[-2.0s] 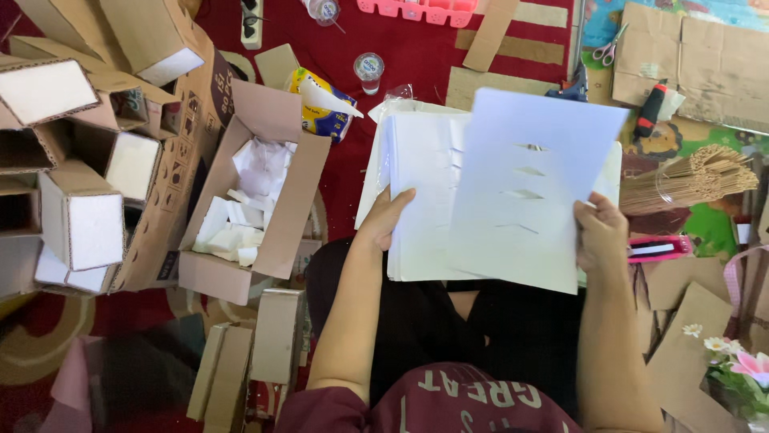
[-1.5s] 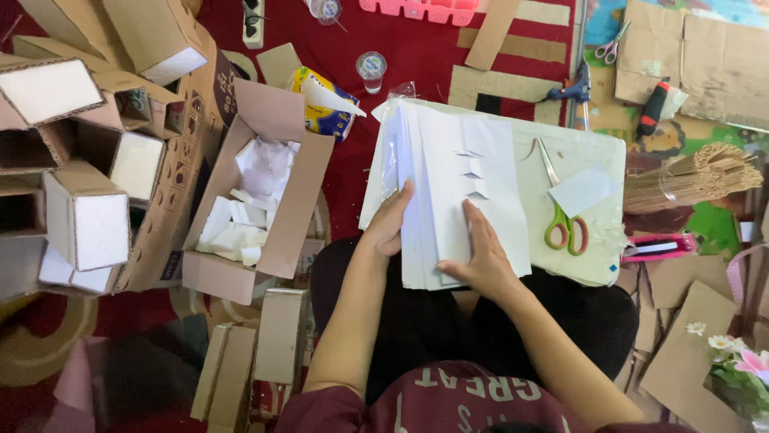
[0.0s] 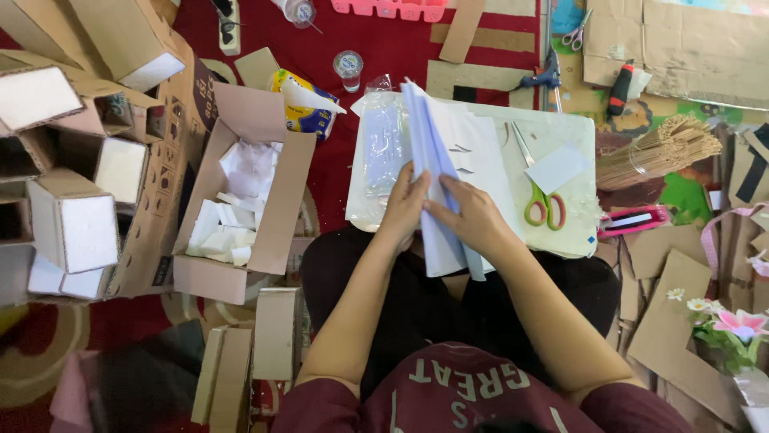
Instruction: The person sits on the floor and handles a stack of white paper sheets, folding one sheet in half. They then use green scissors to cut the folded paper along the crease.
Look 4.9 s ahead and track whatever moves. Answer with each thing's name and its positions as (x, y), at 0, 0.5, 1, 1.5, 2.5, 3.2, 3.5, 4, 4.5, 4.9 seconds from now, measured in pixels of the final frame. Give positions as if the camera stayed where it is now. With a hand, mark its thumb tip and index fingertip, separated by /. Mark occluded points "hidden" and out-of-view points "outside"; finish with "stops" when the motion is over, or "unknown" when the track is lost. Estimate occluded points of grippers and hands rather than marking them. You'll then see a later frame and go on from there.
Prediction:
stack of white paper with slits: (435, 180) (448, 182) (444, 184) (447, 185) (470, 173) (466, 165) (462, 173) (455, 172) (459, 172) (466, 176)
left hand: (426, 169)/(426, 158) (418, 174)/(420, 165) (413, 177)/(409, 167) (429, 178)/(417, 165) (419, 170)/(418, 159) (459, 167)/(464, 159) (417, 173)/(417, 161) (422, 171)/(405, 151) (412, 175)/(401, 155) (419, 197)/(367, 157)
right hand: (430, 207)/(440, 179) (474, 192)/(464, 184) (482, 196)/(492, 157) (484, 199)/(480, 187) (515, 199)/(519, 170) (459, 211)/(480, 172) (505, 182)/(500, 184) (500, 190)/(489, 167) (510, 182)/(508, 178) (529, 177)/(524, 175)

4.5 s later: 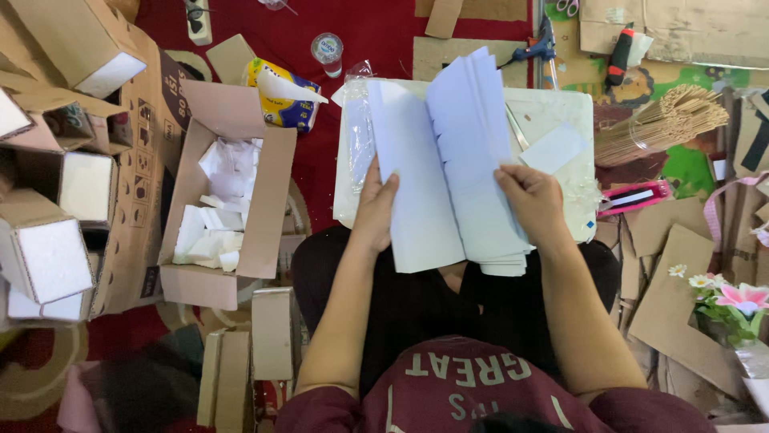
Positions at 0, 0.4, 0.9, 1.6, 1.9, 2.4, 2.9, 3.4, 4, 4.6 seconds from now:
stack of white paper with slits: (445, 166) (452, 171) (419, 182) (488, 166) (541, 129) (530, 141) (523, 145) (520, 169) (525, 163) (560, 167)
left hand: (394, 174)/(381, 151) (402, 197)/(345, 157) (417, 162)/(411, 167) (405, 195)/(410, 182) (430, 153)/(439, 146) (462, 156)/(451, 128) (465, 167)/(451, 148) (458, 175)/(452, 157) (453, 174)/(450, 159) (528, 168)/(500, 170)
right hand: (500, 174)/(497, 169) (519, 168)/(513, 165) (433, 214)/(447, 148) (496, 195)/(506, 159) (506, 192)/(523, 159) (534, 166)/(561, 140) (511, 182)/(537, 154) (583, 180)/(728, 74) (532, 235)/(563, 113) (579, 215)/(555, 183)

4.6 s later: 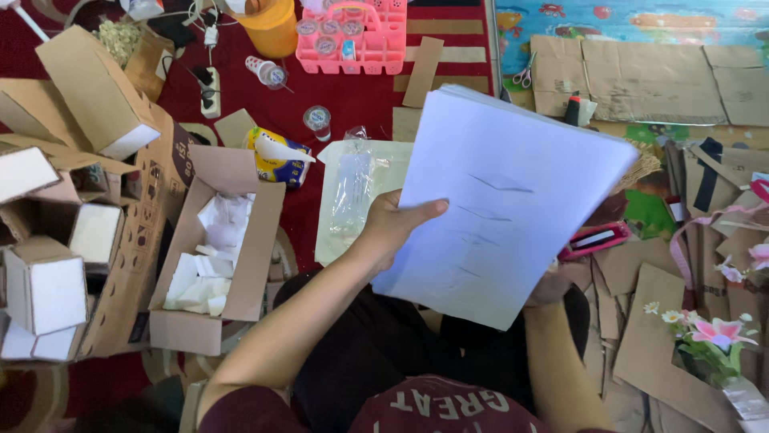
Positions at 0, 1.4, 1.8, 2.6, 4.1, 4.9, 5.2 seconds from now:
stack of white paper with slits: (493, 204) (428, 188) (466, 174) hidden hidden hidden hidden
bunch of plain white sheets: hidden (634, 286) (632, 283) (435, 197) (438, 205) stops
clear plastic packet of keyboard prints: (352, 186) (352, 186) (352, 186) (352, 186) (299, 189) (362, 205) (362, 205)
left hand: (455, 203)/(437, 207) (417, 160)/(411, 171) (428, 158)/(431, 163) (370, 197)/(376, 189) (305, 205)/(287, 200) (427, 253)/(418, 232) (438, 282)/(437, 269)
right hand: (521, 248)/(500, 221) (705, 309)/(722, 267) (700, 304)/(707, 263) (465, 202)/(471, 185) (504, 238)/(521, 231) (529, 200)/(546, 191) (513, 203)/(543, 183)

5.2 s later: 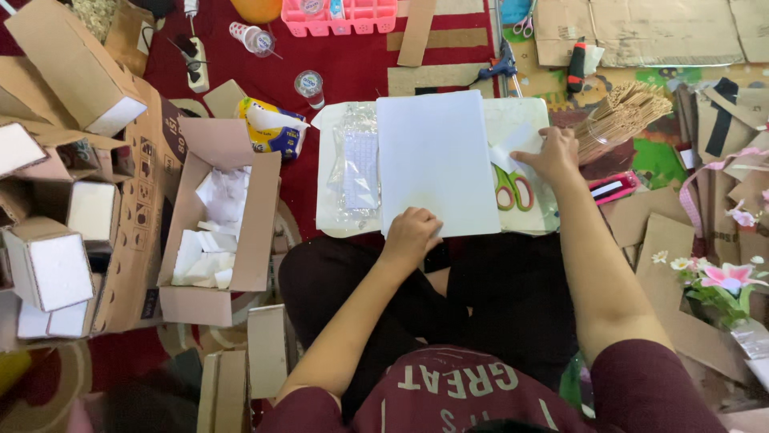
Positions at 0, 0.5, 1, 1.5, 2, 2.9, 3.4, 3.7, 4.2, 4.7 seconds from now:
small white card with keyboard print: (515, 147) (531, 126) (521, 142) (537, 139) (489, 171) (471, 190) (474, 165) (467, 186) (446, 212) (445, 215)
left hand: (439, 242)/(438, 229) (436, 240)/(438, 230) (430, 226)/(427, 231) (447, 231)/(443, 234) (407, 211)/(410, 208) (444, 228)/(455, 216) (450, 231)/(455, 221) (438, 228)/(444, 214) (437, 229)/(415, 208) (441, 229)/(450, 228)
right hand: (513, 156)/(544, 133) (555, 120)/(566, 117) (540, 137)/(544, 122) (556, 139)/(556, 132) (506, 164)/(506, 155) (472, 192)/(469, 172) (493, 173)/(496, 165) (478, 198)/(484, 188) (461, 223)/(463, 201) (462, 226)/(463, 207)

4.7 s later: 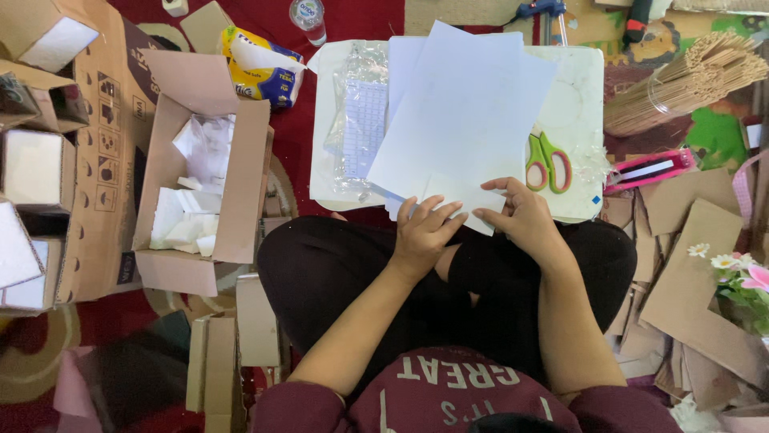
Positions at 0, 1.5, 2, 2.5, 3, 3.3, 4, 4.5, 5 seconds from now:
white sheet with blue and yellow print: (461, 126) (502, 153) (509, 145) (490, 147) (491, 144) (492, 148) (497, 165) (491, 173) (483, 146)
small white card with keyboard print: (464, 202) (441, 202) (449, 191) (450, 180) (423, 180) (427, 179) (425, 191) (419, 208) (420, 187)
left hand: (457, 215)/(467, 215) (428, 207)/(431, 212) (411, 189)/(389, 157) (405, 185)/(393, 150) (409, 182)/(395, 152) (411, 181)/(405, 154) (405, 182)/(391, 147) (405, 178)/(385, 148) (400, 182)/(386, 153)
right hand: (482, 213)/(485, 189) (568, 181)/(563, 170) (442, 188)/(460, 193) (450, 181)/(462, 159) (422, 178)/(437, 137) (483, 117)/(500, 75) (449, 156)/(447, 155) (434, 191)/(431, 190) (455, 136)/(459, 118)

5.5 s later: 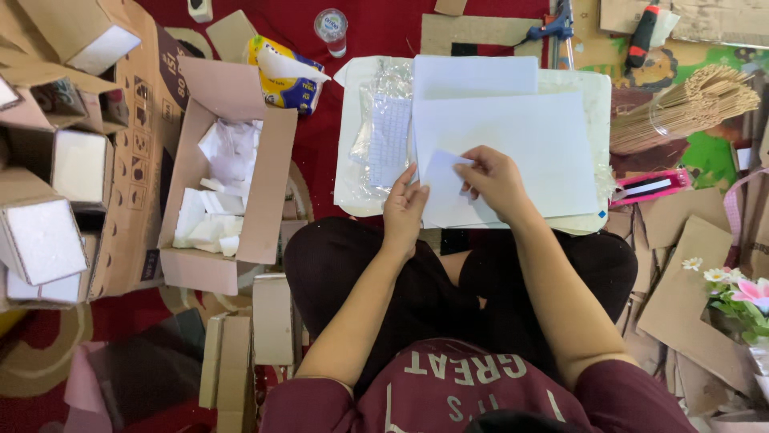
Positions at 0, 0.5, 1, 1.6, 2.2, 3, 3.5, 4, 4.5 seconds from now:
white sheet with blue and yellow print: (505, 159) (505, 159) (506, 164) (558, 185) (510, 159) (510, 164) (512, 157) (511, 166) (512, 169)
small white card with keyboard print: (446, 186) (464, 203) (466, 207) (498, 144) (451, 97) (503, 206) (509, 189) (498, 146) (475, 164)
left hand: (424, 189)/(412, 165) (440, 197)/(412, 163) (442, 203)/(426, 164) (481, 161)/(501, 132) (428, 106)/(429, 93) (494, 181)/(487, 181) (492, 172)/(488, 172) (484, 173)/(469, 141) (435, 158)/(417, 132)
right hand: (459, 168)/(460, 161) (489, 205)/(506, 189) (480, 238)/(488, 197) (582, 178)/(560, 140) (579, 118)/(567, 107) (567, 161)/(548, 147) (511, 189)/(515, 169) (502, 131)/(501, 123) (484, 153)/(489, 149)

